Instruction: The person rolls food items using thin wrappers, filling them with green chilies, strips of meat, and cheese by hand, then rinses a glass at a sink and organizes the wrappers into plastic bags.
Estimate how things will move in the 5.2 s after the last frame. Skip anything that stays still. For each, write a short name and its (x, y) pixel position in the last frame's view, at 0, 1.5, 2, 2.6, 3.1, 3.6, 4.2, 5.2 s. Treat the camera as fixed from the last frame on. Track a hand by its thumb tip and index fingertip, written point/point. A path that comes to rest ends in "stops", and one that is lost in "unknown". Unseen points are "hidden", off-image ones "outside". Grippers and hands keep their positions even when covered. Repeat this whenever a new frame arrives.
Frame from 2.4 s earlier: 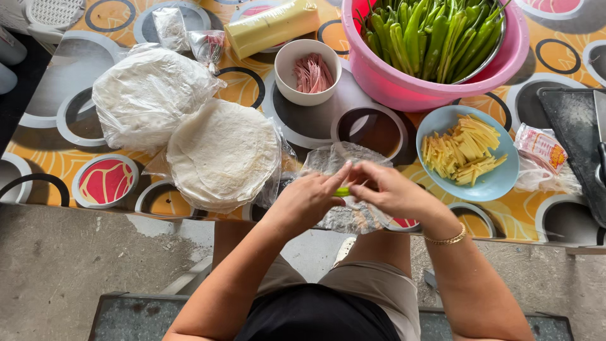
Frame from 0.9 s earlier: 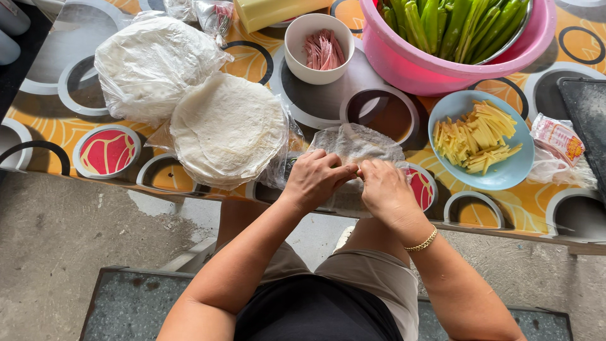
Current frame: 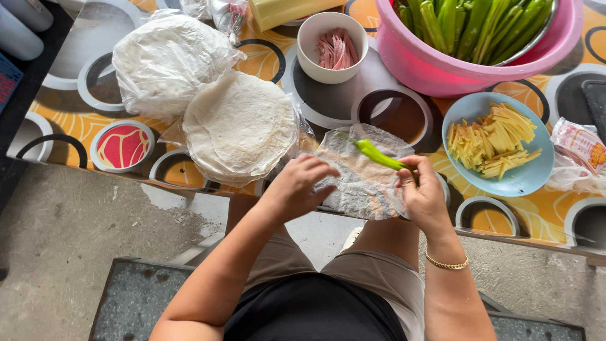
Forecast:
green chili pepper: (381, 157) (371, 171) (356, 176) (347, 175) stops
left hand: (336, 190)/(337, 177) (327, 167)/(334, 130) (323, 182)/(333, 129) (332, 185)/(342, 170) (337, 179)/(337, 174) stops
right hand: (400, 169)/(398, 163) (378, 184)/(379, 170) (365, 186)/(364, 173) (355, 185)/(354, 172) (366, 184)/(367, 172) (358, 180)/(364, 176) (358, 182)/(363, 176) (334, 81)/(335, 70)

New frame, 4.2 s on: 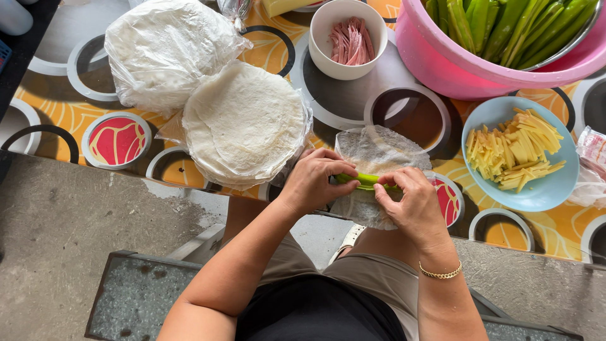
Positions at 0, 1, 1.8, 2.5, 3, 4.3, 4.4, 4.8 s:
white bowl of meat strips: (347, 39) (345, 37) (356, 74) stops
pink meat strip: hidden hidden hidden (384, 59) (381, 108) (378, 185) (373, 183) (373, 184)
right hand: (376, 188)/(381, 181) (353, 75)/(356, 61) (362, 81)/(369, 78) (386, 68)/(389, 63) (396, 119)/(384, 108) (406, 181)/(399, 172) (394, 186)/(390, 179) (379, 94)/(381, 90)

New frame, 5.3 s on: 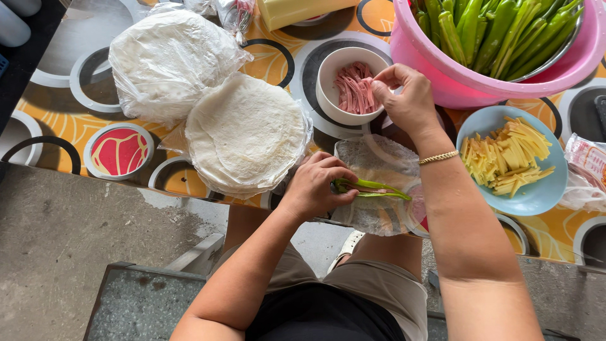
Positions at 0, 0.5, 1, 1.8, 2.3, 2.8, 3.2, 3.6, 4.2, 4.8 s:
green chili pepper: (369, 188) (371, 188) (367, 188) (367, 187) (368, 188) (372, 188) (375, 188) (374, 189) (373, 188) (348, 185)
pink meat strip: (370, 87) (372, 142) (372, 189) (370, 190) (372, 190) stops
yellow cheese strip: hidden hidden hidden hidden hidden hidden hidden hidden (416, 160) (352, 185)
right hand: (374, 83)/(377, 83) (381, 141)/(378, 139) (400, 195)/(394, 185) (395, 210)/(387, 187) (403, 205)/(404, 188) (402, 207)/(398, 191) (400, 212)/(399, 190) (467, 168)/(474, 160) (423, 166)/(424, 161) (358, 192)/(354, 184)

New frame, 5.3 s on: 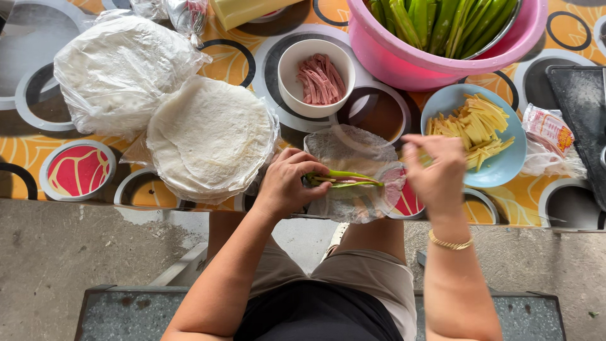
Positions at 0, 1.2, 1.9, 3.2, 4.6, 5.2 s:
thin translucent wrapper: (351, 173) (351, 173) (351, 173) (351, 174) (347, 161) (349, 161)
left hand: (328, 186)/(326, 173) (328, 186)/(326, 174) (328, 186)/(326, 174) (329, 182)/(324, 170) (329, 180)/(323, 175) (328, 174)/(324, 168)
right hand: (408, 148)/(408, 139) (347, 182)/(346, 174) (372, 190)/(363, 173) (358, 226)/(355, 206) (361, 187)/(352, 176) (357, 185)/(351, 176)

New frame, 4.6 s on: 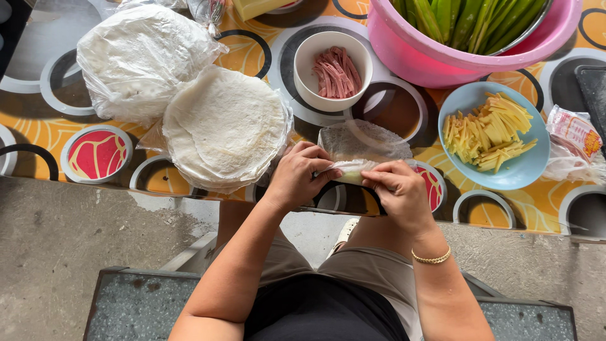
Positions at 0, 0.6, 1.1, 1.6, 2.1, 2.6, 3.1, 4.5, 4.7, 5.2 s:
left hand: (340, 175)/(334, 169) (340, 168)/(336, 162) (342, 166)/(348, 161) (341, 188)/(355, 171) (339, 187)/(362, 168) (337, 187)/(362, 164) (334, 186)/(359, 169) (328, 172)/(350, 160) (331, 169)/(342, 158) (322, 175)/(328, 160)
right hand: (372, 183)/(363, 171) (368, 181)/(363, 172) (366, 183)/(361, 171) (373, 187)/(362, 172) (380, 191)/(373, 158) (378, 190)/(369, 173) (372, 187)/(367, 173) (374, 177)/(353, 161) (369, 178)/(354, 160) (365, 196)/(353, 174)

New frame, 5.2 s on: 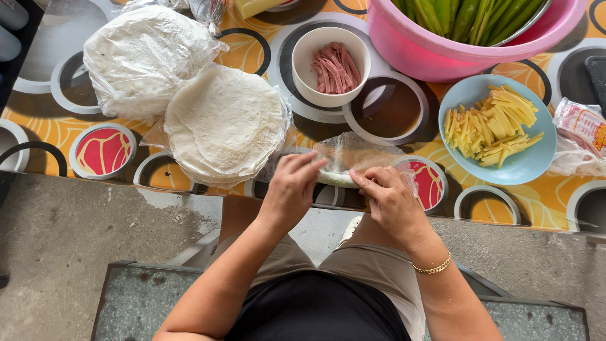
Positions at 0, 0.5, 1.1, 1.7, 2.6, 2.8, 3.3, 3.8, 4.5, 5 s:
thin translucent wrapper: (352, 164) (351, 164) (353, 163) (352, 164) (356, 164) (356, 164) (354, 162) (359, 157) (367, 168) (366, 168)
left hand: (319, 173)/(325, 158) (316, 163)/(311, 159) (324, 159)/(316, 161) (325, 169)/(316, 166) (327, 168)/(323, 166) (330, 176)/(323, 171) (329, 178)/(329, 168) (342, 182)/(364, 156) (347, 183)/(385, 171) (347, 184)/(382, 174)
right hand: (364, 194)/(351, 172) (364, 189)/(344, 172) (367, 191)/(344, 174) (367, 194)/(343, 174) (367, 193)/(343, 173) (368, 193)/(343, 172) (369, 186)/(350, 169) (372, 173)/(364, 164) (406, 191)/(405, 182) (398, 182)/(404, 178)

